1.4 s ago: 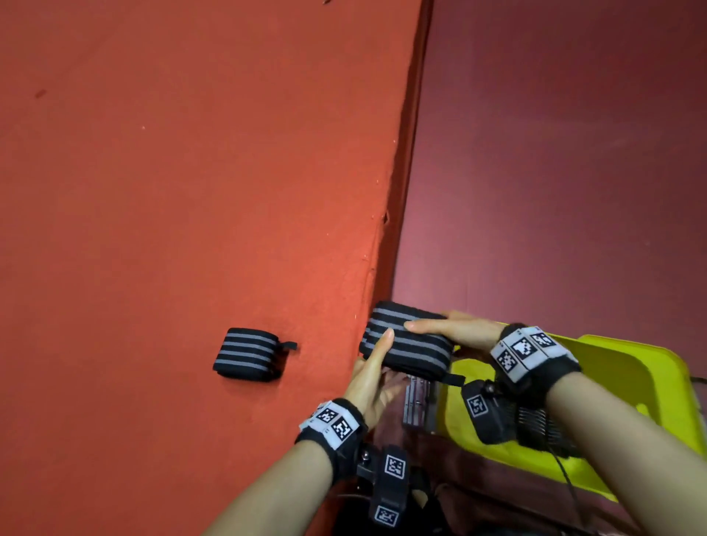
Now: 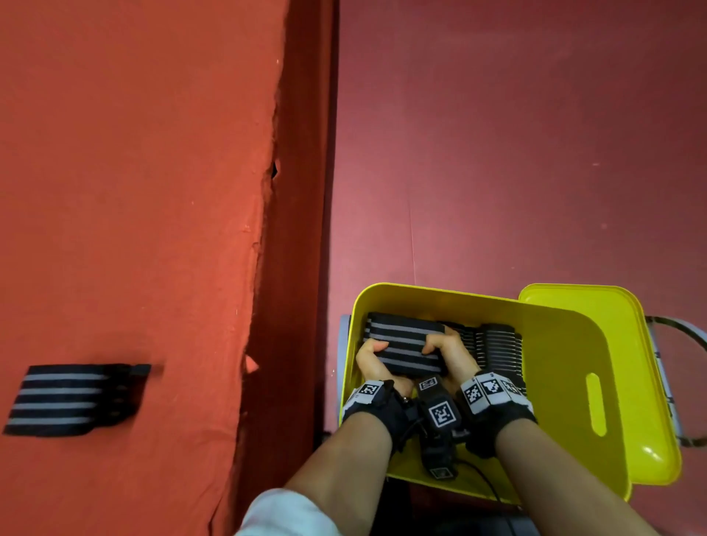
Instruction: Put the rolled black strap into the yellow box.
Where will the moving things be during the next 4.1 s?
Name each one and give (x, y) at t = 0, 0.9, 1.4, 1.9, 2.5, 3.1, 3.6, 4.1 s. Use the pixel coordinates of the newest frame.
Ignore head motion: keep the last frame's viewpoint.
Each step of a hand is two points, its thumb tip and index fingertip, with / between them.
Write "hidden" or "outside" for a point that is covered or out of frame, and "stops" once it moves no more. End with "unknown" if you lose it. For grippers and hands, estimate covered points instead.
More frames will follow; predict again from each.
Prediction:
rolled black strap with grey stripes: (404, 344) (409, 332) (406, 343) (419, 346) stops
rolled black strap with grey stripes: (66, 399) (66, 399) (66, 399) (66, 399) (59, 399) (78, 388) (312, 348) (454, 406)
left hand: (395, 344)/(403, 338) (400, 346)/(409, 354) (401, 361)/(417, 364) (146, 342)/(155, 337) outside/(41, 378) (22, 343)/(95, 366) (290, 300)/(314, 330) (445, 360)/(436, 379)
right hand: (418, 353)/(424, 331) (428, 342)/(442, 317) (442, 339)/(460, 316) (218, 310)/(215, 311) (54, 389)/(123, 365) (64, 374)/(120, 365) (333, 341)/(339, 337) (464, 400)/(461, 392)

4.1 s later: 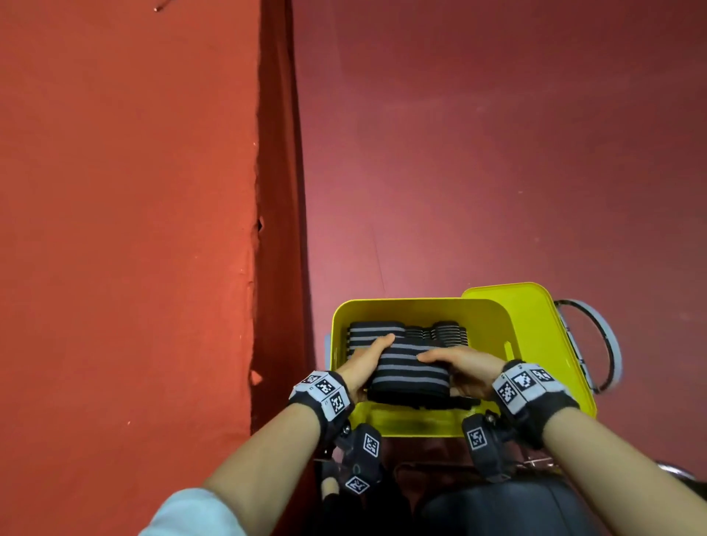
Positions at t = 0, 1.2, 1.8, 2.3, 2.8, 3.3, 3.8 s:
rolled black strap with grey stripes: (409, 371) (388, 393) (394, 393) stops
yellow box lid: (539, 340) (539, 340) (539, 340) (535, 357) (536, 358) (584, 314) (476, 251)
left hand: (397, 338)/(396, 356) (362, 378)/(357, 373) (384, 331)/(400, 327) (397, 315)/(414, 311) (394, 317)/(410, 313) (412, 292)/(423, 289) (345, 194)/(380, 265)
right hand: (415, 365)/(416, 365) (386, 383)/(412, 370) (492, 327)/(490, 336) (563, 416)/(557, 420) (546, 425)/(537, 428) (599, 375)/(609, 360) (603, 311)/(592, 281)

